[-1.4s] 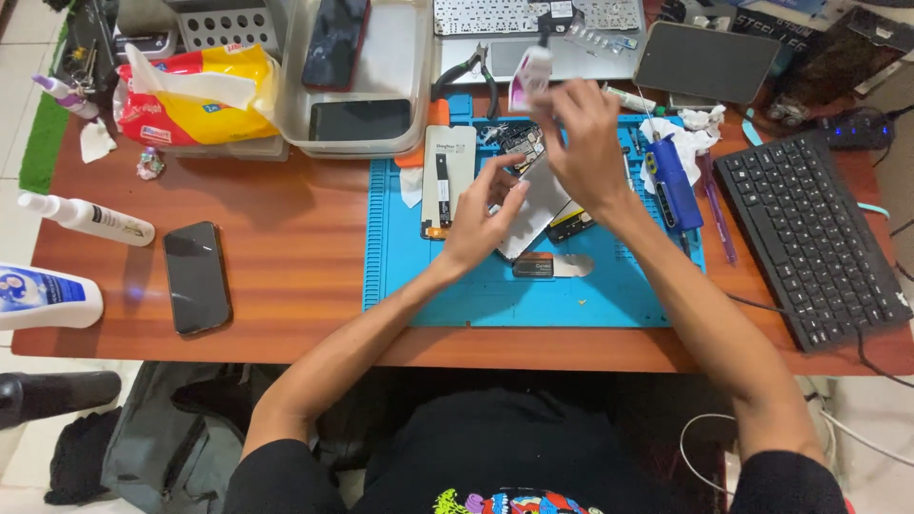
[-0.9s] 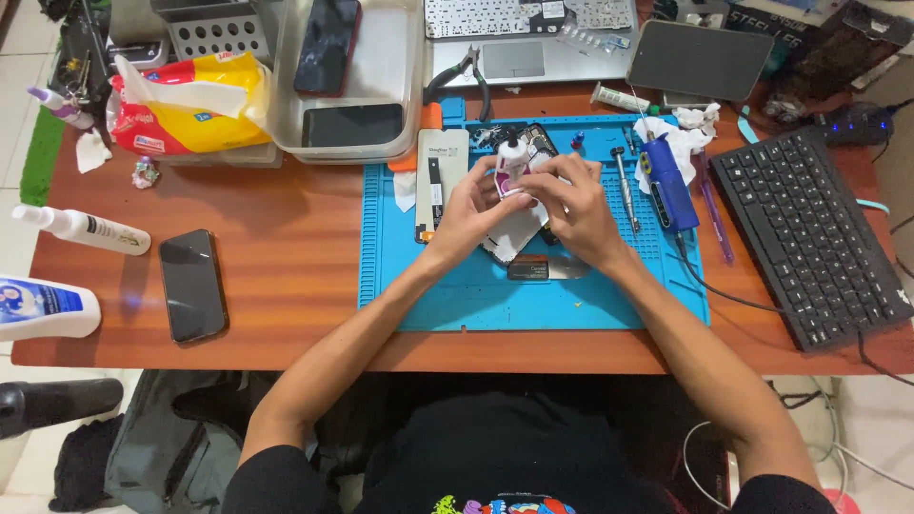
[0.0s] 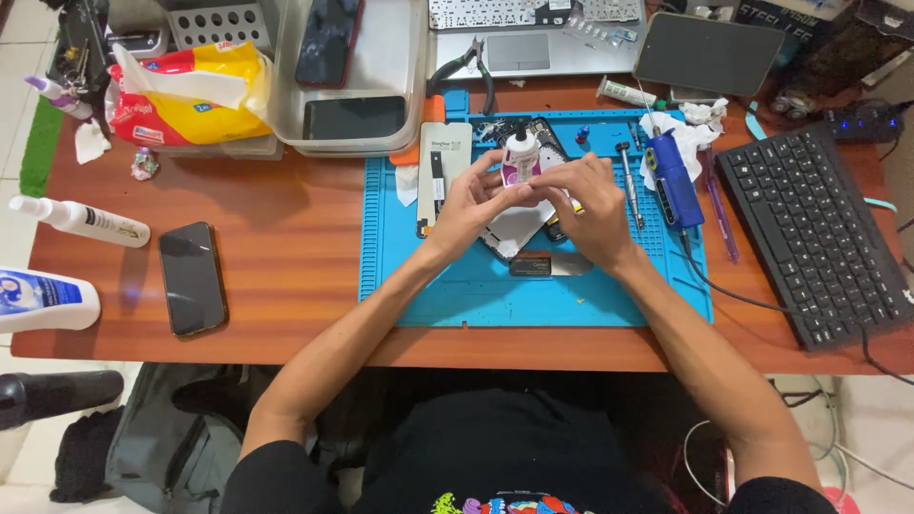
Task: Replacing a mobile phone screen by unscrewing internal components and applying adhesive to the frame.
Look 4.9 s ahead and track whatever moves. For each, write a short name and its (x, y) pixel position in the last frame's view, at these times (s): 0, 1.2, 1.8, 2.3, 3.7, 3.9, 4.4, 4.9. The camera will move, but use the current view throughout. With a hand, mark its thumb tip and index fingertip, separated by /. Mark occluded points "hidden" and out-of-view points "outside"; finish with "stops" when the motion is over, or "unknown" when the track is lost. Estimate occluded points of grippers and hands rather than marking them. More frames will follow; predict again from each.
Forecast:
white and purple glue tube: (521, 161) (507, 181) (520, 201) (513, 194) (501, 163) (507, 164) (525, 173) (521, 165)
small black glue cap: (521, 134) (498, 181) (523, 226) (514, 188) (492, 134) (503, 133) (526, 161) (517, 183)
left hand: (527, 191)/(525, 152) (519, 186)/(521, 170) (519, 190)/(519, 181) (520, 188)/(518, 193) (502, 167)/(516, 156) (508, 169)/(524, 158) (531, 190)/(542, 185) (519, 181)/(538, 196)
right hand: (538, 185)/(530, 183) (522, 192)/(525, 176) (530, 191)/(524, 181) (524, 193)/(524, 189) (513, 209)/(510, 187) (525, 192)/(519, 185) (534, 183)/(535, 179) (527, 199)/(523, 182)

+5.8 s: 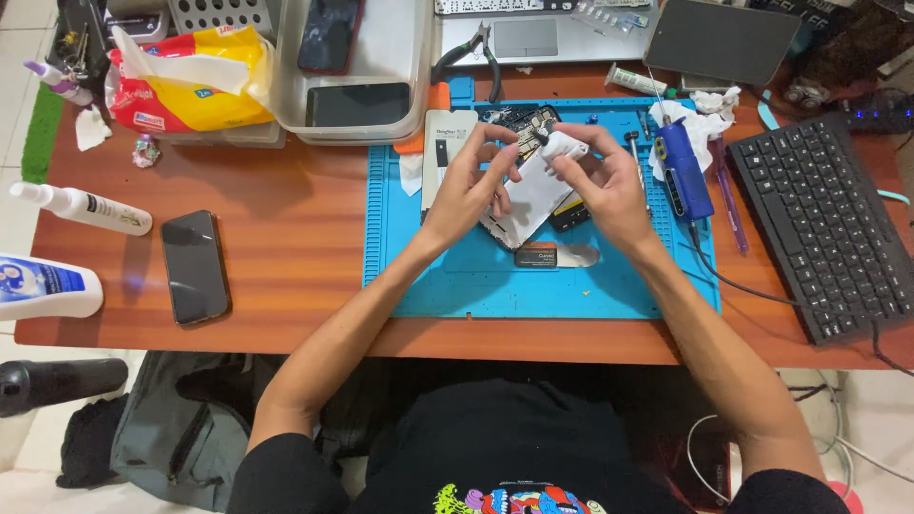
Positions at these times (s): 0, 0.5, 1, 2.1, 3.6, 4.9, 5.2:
white and purple glue tube: (564, 148) (550, 161) (548, 165) (605, 119) (669, 96) stops
small black glue cap: (543, 134) (519, 161) hidden hidden hidden hidden hidden
silver phone frame with black rim: (534, 194) (534, 194) (534, 194) (543, 186) (571, 138) stops
left hand: (514, 151)/(520, 142) (524, 162)/(520, 173) (526, 162)/(525, 178) (531, 188)/(505, 159) (541, 195)/(516, 137) (538, 190)/(492, 120) (538, 186)/(496, 124)
right hand: (556, 162)/(560, 125) (541, 175)/(538, 141) (538, 178)/(536, 146) (603, 123)/(597, 113) (690, 105)/(670, 87) (687, 108)/(670, 88) (679, 106)/(665, 90)

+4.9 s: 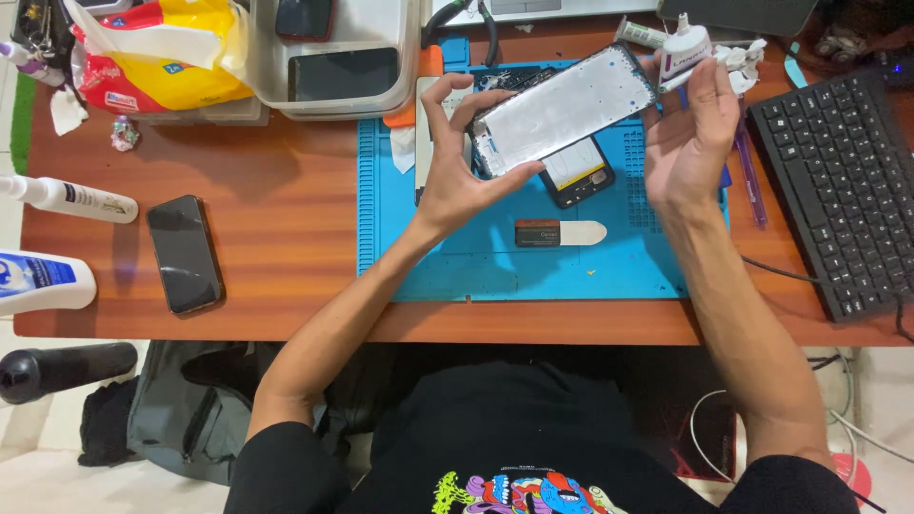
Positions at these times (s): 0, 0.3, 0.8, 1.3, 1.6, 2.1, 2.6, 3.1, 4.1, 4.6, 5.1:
white and purple glue tube: (684, 56) (680, 58) (673, 62) (628, 77) (612, 85) (569, 119) (561, 126) (568, 123) stops
silver phone frame with black rim: (564, 111) (561, 115) (558, 164) (539, 171) stops
left hand: (537, 168)/(484, 90) (537, 164)/(490, 94) (531, 172)/(515, 135) (467, 180)/(484, 160) (479, 164)/(481, 156) (508, 130)/(504, 108) (499, 117)/(506, 97) (504, 122)/(508, 103) (508, 128)/(515, 111) stops
right hand: (706, 69)/(687, 45) (698, 67)/(682, 48) (677, 73)/(670, 54) (628, 85)/(624, 67) (608, 96)/(608, 71) (569, 132)/(559, 101) (560, 139)/(551, 108) (572, 135)/(562, 101) (561, 137)/(560, 107) stops

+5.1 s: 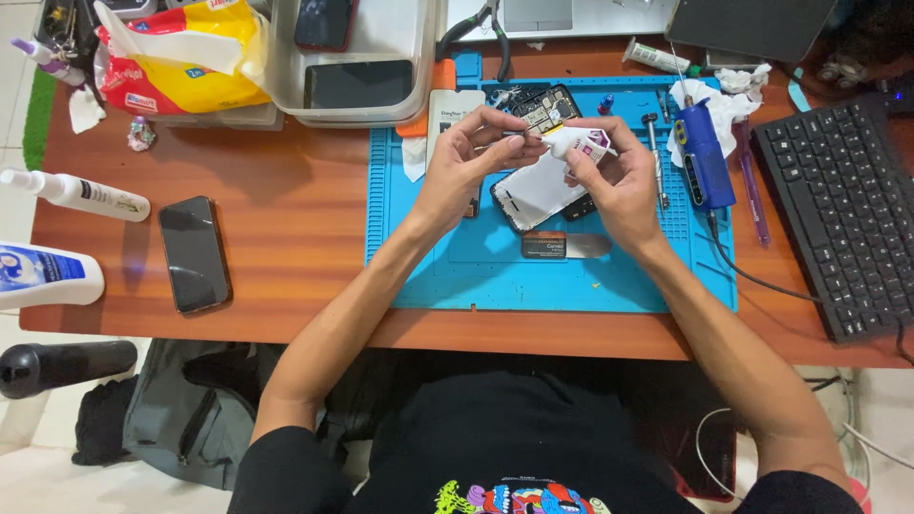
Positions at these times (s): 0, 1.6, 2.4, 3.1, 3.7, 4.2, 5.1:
white and purple glue tube: (578, 143) (576, 144) (577, 144) (576, 145) (580, 143) (571, 145) (549, 153)
left hand: (521, 142)/(527, 126) (522, 143)/(528, 127) (522, 143)/(528, 127) (522, 144)/(528, 128) (518, 133)/(525, 125) (537, 155)/(543, 146) (542, 161)/(546, 151)
right hand: (570, 154)/(569, 126) (568, 153)/(569, 123) (569, 154)/(570, 124) (567, 154)/(568, 125) (574, 148)/(572, 124) (568, 145)/(583, 118) (534, 176)/(539, 157)

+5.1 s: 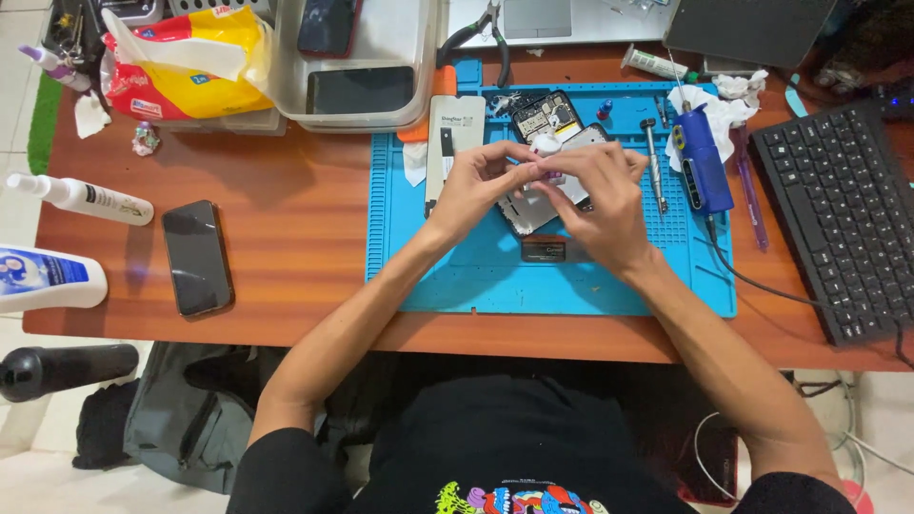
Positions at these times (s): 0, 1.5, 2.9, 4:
white and purple glue tube: (548, 157) (526, 176) stops
left hand: (542, 165)/(546, 155) (552, 186)/(557, 150) stops
right hand: (534, 180)/(539, 161) (589, 147)/(593, 136) stops

